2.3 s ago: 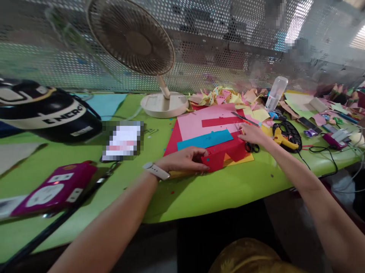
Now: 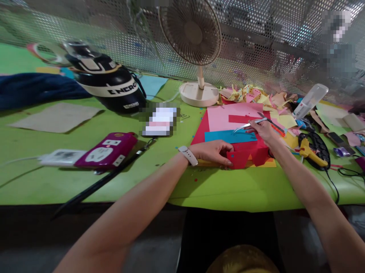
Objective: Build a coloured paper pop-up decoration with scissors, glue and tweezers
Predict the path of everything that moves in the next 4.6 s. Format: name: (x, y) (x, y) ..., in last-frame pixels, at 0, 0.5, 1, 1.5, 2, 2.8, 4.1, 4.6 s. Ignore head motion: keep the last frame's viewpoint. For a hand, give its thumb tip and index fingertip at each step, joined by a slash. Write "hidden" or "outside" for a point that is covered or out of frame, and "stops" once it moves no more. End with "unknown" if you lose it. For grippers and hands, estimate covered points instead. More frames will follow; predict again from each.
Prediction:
metal tweezers: (250, 124) (250, 124) (250, 124) (267, 121) (259, 145) (266, 146) (265, 146) (263, 146)
red paper cutout with blue dots: (248, 154) (248, 154) (249, 154) (246, 150) (244, 151) (247, 147) stops
left hand: (234, 167)/(233, 163) (235, 168)/(231, 162) (234, 167)/(229, 162) (232, 162)/(226, 157) (232, 160)/(229, 158) (236, 158)/(232, 157) stops
right hand: (246, 120)/(246, 126) (246, 119)/(245, 127) (248, 119)/(249, 121) (266, 117)/(263, 117) (258, 143)/(258, 141) (265, 142)/(264, 141) (262, 143)/(261, 142) (261, 144)/(260, 143)

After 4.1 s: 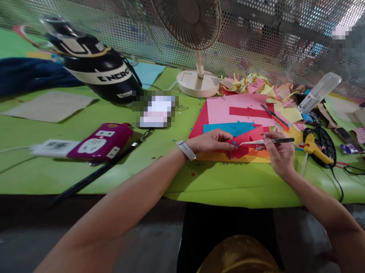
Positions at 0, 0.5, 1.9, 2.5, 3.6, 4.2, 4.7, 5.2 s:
yellow hot glue gun: (314, 149) (314, 149) (314, 149) (314, 149) (314, 149) (314, 146) (314, 131) (270, 142)
metal tweezers: (267, 141) (265, 142) (263, 131) (271, 128) (270, 150) (270, 150) (270, 150) hidden
red paper cutout with blue dots: (249, 141) (248, 141) (246, 146) (253, 144) (250, 127) stops
left hand: (238, 150)/(232, 153) (237, 152)/(232, 154) (239, 140)/(239, 133) (248, 153)/(243, 157) (240, 133)/(235, 136) (241, 135)/(237, 138) (242, 134)/(237, 139) (241, 131)/(238, 139)
right hand: (264, 138)/(263, 136) (263, 139)/(262, 137) (255, 140)/(249, 135) (263, 134)/(257, 123) (295, 149)/(287, 139) (316, 154)/(316, 144) (297, 135)/(293, 136) (259, 151)/(261, 151)

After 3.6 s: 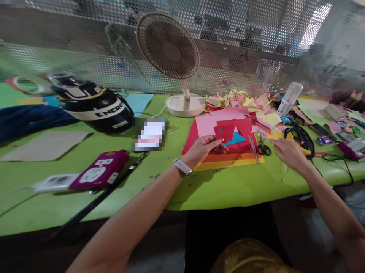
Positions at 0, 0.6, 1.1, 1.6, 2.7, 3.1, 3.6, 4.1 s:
yellow hot glue gun: (293, 140) (293, 141) (281, 128) (249, 143) hidden hidden (248, 144) (248, 144)
right hand: (278, 147)/(270, 140) (297, 148)/(297, 140) (273, 135)/(272, 135) (245, 153)/(247, 153) unknown

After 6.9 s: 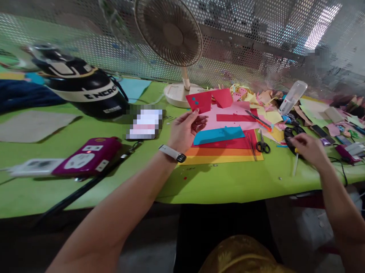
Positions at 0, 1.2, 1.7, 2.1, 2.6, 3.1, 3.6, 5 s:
metal tweezers: (252, 146) (227, 141) (224, 142) (220, 148) (233, 144) (243, 126) (241, 127) (239, 127)
red paper cutout with blue dots: (210, 99) (232, 111) (200, 86) (222, 110) (229, 112) (201, 96) (202, 99) (211, 108)
left hand: (200, 110)/(199, 113) (212, 121)/(211, 122) (187, 106)/(188, 104) (209, 118)/(208, 119) (216, 122)/(216, 124) (191, 107)/(190, 110) (192, 110)/(192, 113) (199, 115)/(199, 116)
right hand: (289, 141)/(292, 143) (231, 154)/(237, 159) (231, 157)/(237, 163) (230, 157)/(233, 160) (225, 145)/(224, 144) (239, 121)/(240, 124) (235, 124)/(239, 124) (231, 125)/(235, 125)

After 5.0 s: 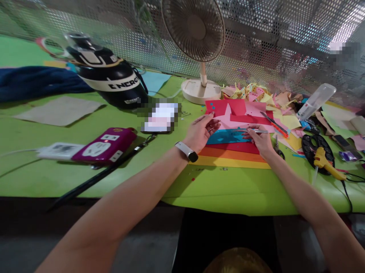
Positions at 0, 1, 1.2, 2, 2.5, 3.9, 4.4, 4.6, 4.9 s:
metal tweezers: (254, 130) (264, 129) (263, 129) (262, 130) (262, 131) (272, 145) stops
red paper cutout with blue dots: (228, 108) (242, 115) (245, 116) (245, 114) (245, 115) (254, 125) stops
left hand: (214, 114)/(215, 115) (228, 122)/(227, 125) (231, 125)/(231, 128) (232, 126)/(233, 128) (233, 127)/(233, 128) (239, 134)/(239, 136) stops
right hand: (247, 127)/(250, 127) (261, 124)/(266, 123) (261, 124)/(266, 124) (260, 126)/(265, 126) (259, 127)/(264, 127) (247, 132)/(245, 139) (246, 134)/(247, 142) stops

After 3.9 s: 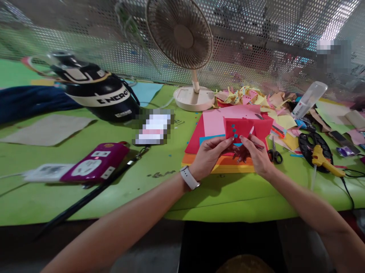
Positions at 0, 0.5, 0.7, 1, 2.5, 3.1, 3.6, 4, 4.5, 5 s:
red paper cutout with blue dots: (248, 129) (248, 129) (248, 129) (249, 129) (244, 134) (244, 134) (247, 131) (232, 116) (264, 109) (261, 111)
left hand: (233, 140)/(234, 141) (233, 141)/(234, 141) (233, 141)/(234, 141) (234, 141)/(234, 141) (234, 143)/(233, 141) (233, 142)/(231, 140) (234, 142)/(231, 141) (217, 125)/(211, 127) (219, 125)/(216, 124) (199, 111)/(186, 97)
right hand: (241, 137)/(240, 144) (239, 139)/(242, 147) (239, 139)/(243, 148) (238, 140)/(242, 148) (239, 141)/(239, 150) (238, 141)/(239, 150) (241, 138)/(241, 147) (252, 131)/(246, 139) (276, 117)/(273, 127) (276, 117)/(274, 126)

